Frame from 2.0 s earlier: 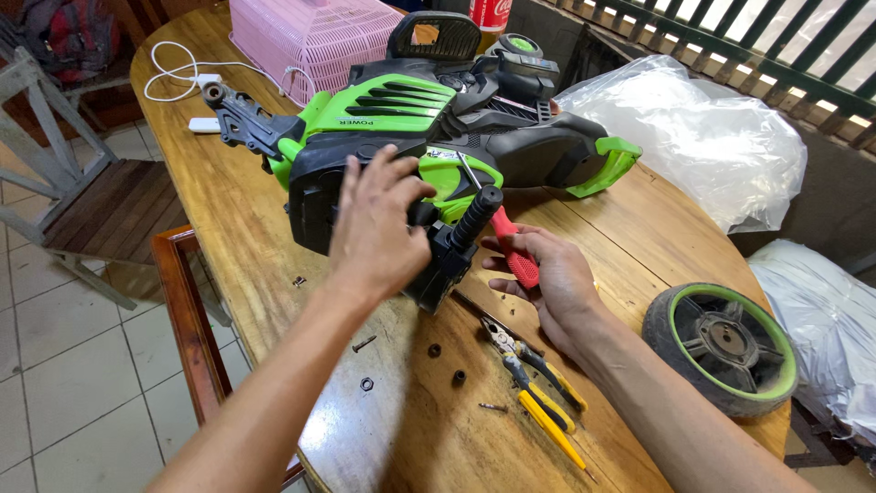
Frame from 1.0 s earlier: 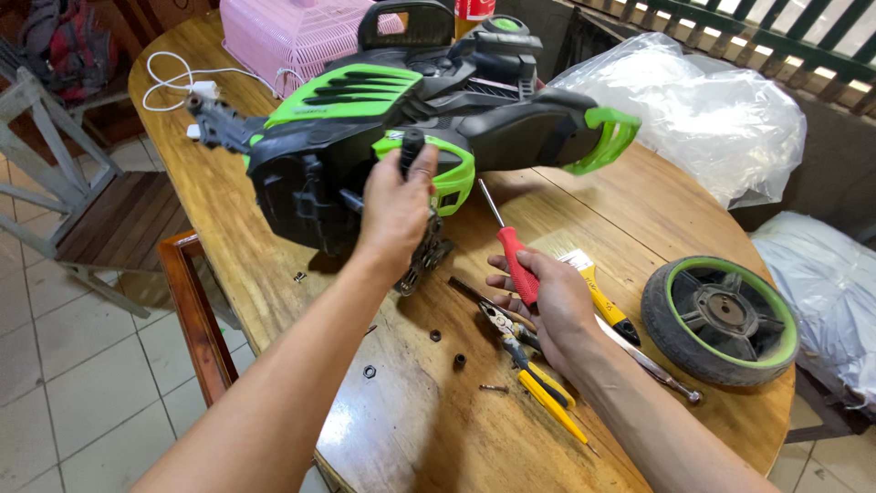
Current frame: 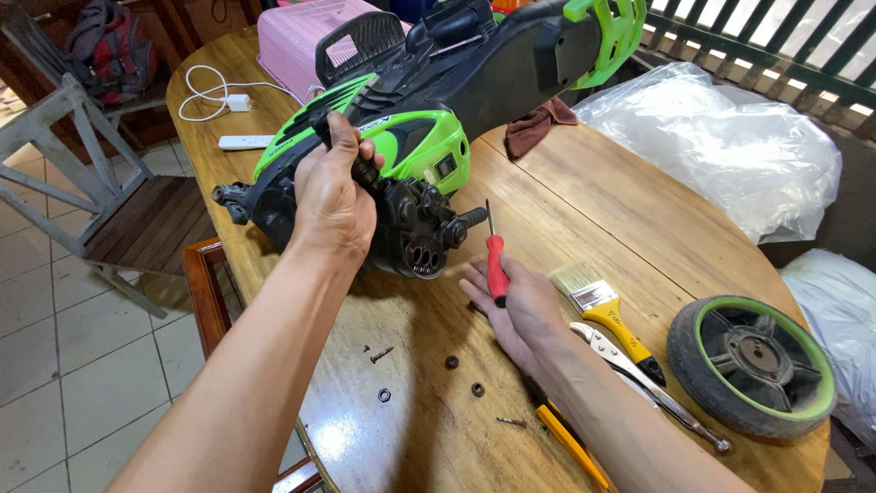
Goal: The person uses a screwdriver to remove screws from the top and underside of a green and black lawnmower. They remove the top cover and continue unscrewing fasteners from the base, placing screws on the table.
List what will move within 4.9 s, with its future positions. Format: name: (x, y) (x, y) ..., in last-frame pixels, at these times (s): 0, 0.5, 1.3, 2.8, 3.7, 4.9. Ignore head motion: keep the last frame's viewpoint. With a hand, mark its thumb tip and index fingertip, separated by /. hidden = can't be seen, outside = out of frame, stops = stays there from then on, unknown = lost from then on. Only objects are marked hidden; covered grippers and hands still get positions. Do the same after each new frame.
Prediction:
green and black toy motorcycle: (431, 107) (419, 115) (450, 134) (450, 148) (449, 144) (521, 171)
red-handled screwdriver: (494, 253) (473, 266) (450, 298) (501, 289) (502, 278) (666, 308)
left hand: (332, 116)/(357, 135) (357, 136)/(375, 153) (466, 144)/(468, 170) (446, 285)/(405, 248) (445, 276)/(419, 230) (584, 321)/(574, 271)
right hand: (507, 255)/(487, 257) (477, 258)/(455, 256) (456, 287)/(433, 282) (493, 289)/(489, 290) (485, 272)/(477, 264) (684, 281)/(643, 281)

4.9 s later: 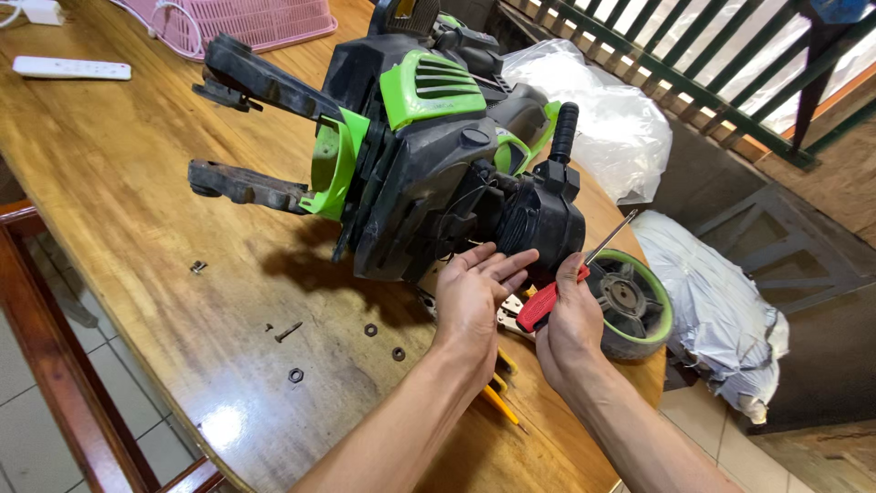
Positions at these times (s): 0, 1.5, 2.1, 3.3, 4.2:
green and black toy motorcycle: (445, 137) (462, 143) (462, 145) (464, 142) (451, 136)
red-handled screwdriver: (568, 281) (575, 284) (584, 284) (564, 293) (541, 296)
left hand: (504, 296)/(493, 245) (519, 302)/(511, 261) (521, 289)/(518, 255) (463, 287)/(472, 291) (524, 252)/(521, 269)
right hand: (586, 256)/(549, 255) (593, 262)/(549, 263) (600, 257)/(557, 259) (577, 272)/(545, 282) (578, 265)/(532, 252)

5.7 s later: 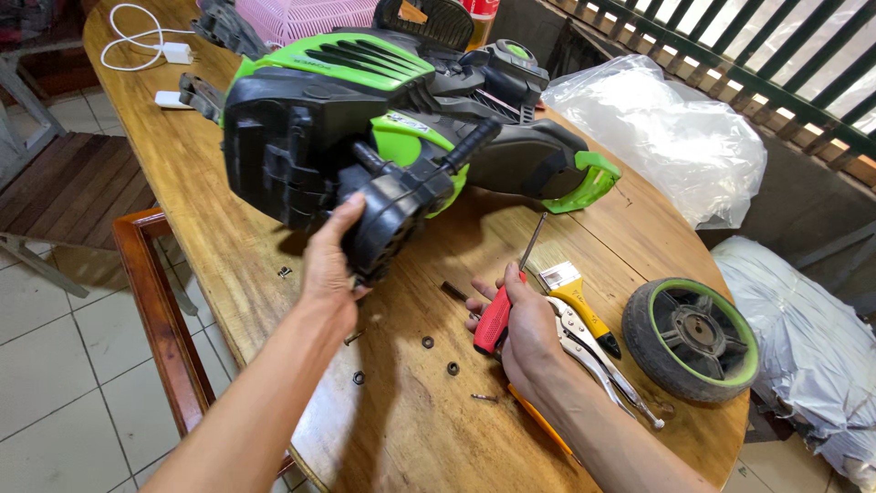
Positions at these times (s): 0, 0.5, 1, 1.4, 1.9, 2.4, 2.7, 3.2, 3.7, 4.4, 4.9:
green and black toy motorcycle: (411, 116) (384, 113) (381, 114) (387, 110) (387, 112) (367, 106) stops
red-handled screwdriver: (508, 292) (516, 302) (508, 302) (491, 299) (502, 292) (544, 273) (548, 263) (538, 251) (537, 242) (529, 249) (525, 274)
left hand: (358, 199)/(372, 209) (263, 194)/(285, 202) (263, 197)/(282, 205) (298, 192)/(277, 181) (344, 205)/(303, 159) (447, 215)/(452, 167) (479, 226)/(480, 185) (495, 215)/(496, 190) (500, 200)/(505, 177) (498, 210)/(502, 191) (483, 189)/(481, 168)
right hand: (517, 263)/(500, 283) (521, 282)/(500, 291) (501, 293)/(489, 290) (487, 290)/(475, 287) (500, 285)/(489, 281) (546, 266)/(530, 268) (552, 255)/(534, 261) (544, 241)/(525, 243) (543, 231)/(524, 235) (534, 247)/(520, 245) (527, 277)/(527, 283)

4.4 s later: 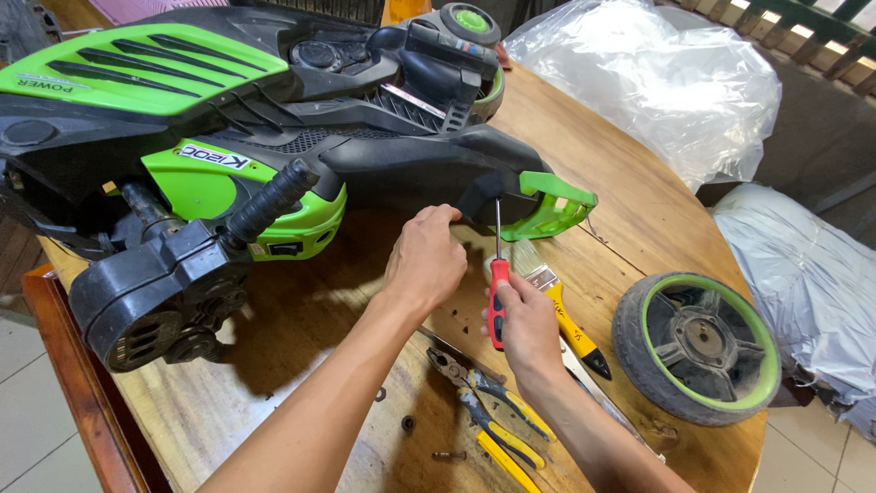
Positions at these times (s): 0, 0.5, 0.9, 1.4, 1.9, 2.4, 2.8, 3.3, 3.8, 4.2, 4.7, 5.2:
green and black toy motorcycle: (267, 126) (267, 126) (267, 126) (267, 126) (265, 127) (269, 133) (274, 139) (271, 139) (283, 136) (284, 137) (283, 134) (287, 145)
red-handled screwdriver: (498, 281) (499, 307) (490, 322) (481, 336) stops
left hand: (450, 244)/(455, 215) (426, 222)/(424, 191) (389, 215)/(383, 191) (359, 247)/(355, 227) (296, 299)/(295, 288) (238, 312)/(244, 308) (222, 330)/(229, 330) (124, 373)/(114, 350) (72, 265)/(118, 274) (143, 211)/(114, 253) (26, 205)/outside outside
right hand: (501, 282)/(488, 275) (498, 316)/(503, 316) (487, 336)/(501, 320) (514, 271)/(523, 257) (526, 218)/(556, 177) (507, 213)/(532, 158) (497, 218)/(519, 158) (477, 228)/(489, 140) (456, 207)/(472, 137) (452, 205)/(472, 148) (452, 200)/(462, 141) (451, 205)/(466, 144)

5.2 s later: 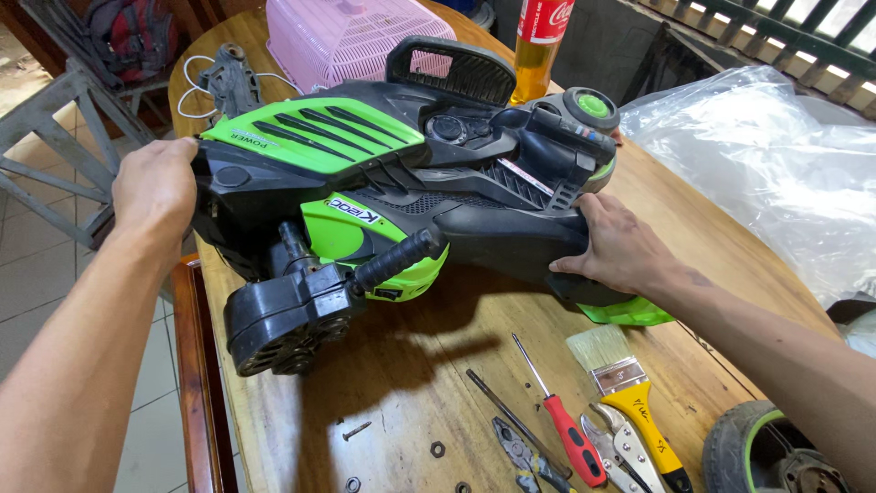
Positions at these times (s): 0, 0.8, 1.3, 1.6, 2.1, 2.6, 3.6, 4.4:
green and black toy motorcycle: (401, 182) (417, 183) (415, 186) (419, 181) (421, 186) (426, 194) (424, 233) (428, 265)
left hand: (191, 141)/(188, 150) (214, 111)/(209, 112) (260, 96)/(262, 109) (266, 100)/(257, 109) (270, 99)/(253, 111) (255, 109)/(226, 112) (174, 160)/(120, 163) (78, 239)/(39, 211)
right hand: (554, 267)/(579, 208) (560, 180)/(590, 198) (564, 172)/(583, 188) (567, 169)/(583, 185) (561, 176)/(584, 187) (572, 183)/(593, 193) (607, 220)/(650, 231) (625, 249)/(625, 256)

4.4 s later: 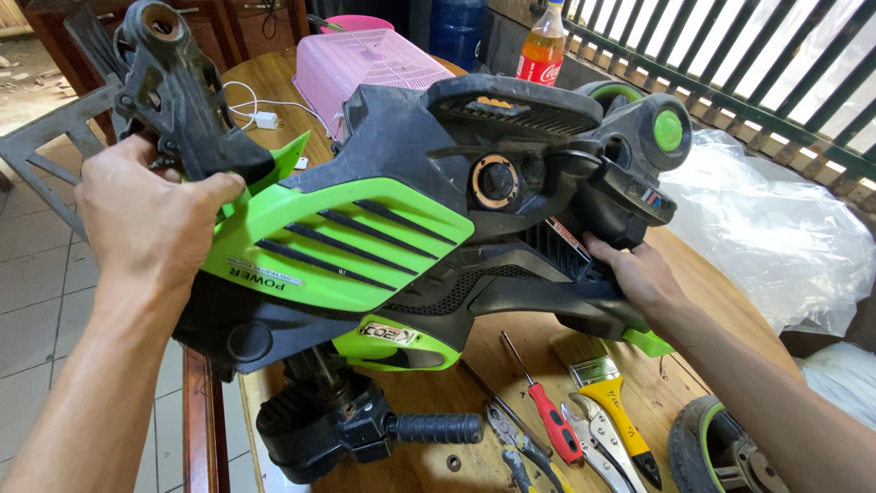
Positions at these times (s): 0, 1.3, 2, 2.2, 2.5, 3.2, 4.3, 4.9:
green and black toy motorcycle: (438, 253) (435, 241) (432, 253) (430, 256) (431, 255) (426, 254) (426, 248) (430, 233)
left hand: (229, 179)/(206, 159) (225, 161)/(199, 174) (258, 207)/(208, 195) (257, 216)/(212, 203) (261, 223)/(221, 213) (308, 244)/(192, 183) (389, 109)/(346, 134) (384, 111)/(383, 128)
right hand: (590, 242)/(591, 253) (592, 234)/(589, 223) (584, 241)/(584, 227) (580, 243)/(583, 225) (582, 247)/(585, 237) (604, 234)/(618, 251) (641, 128)/(622, 166) (586, 143)/(578, 157)

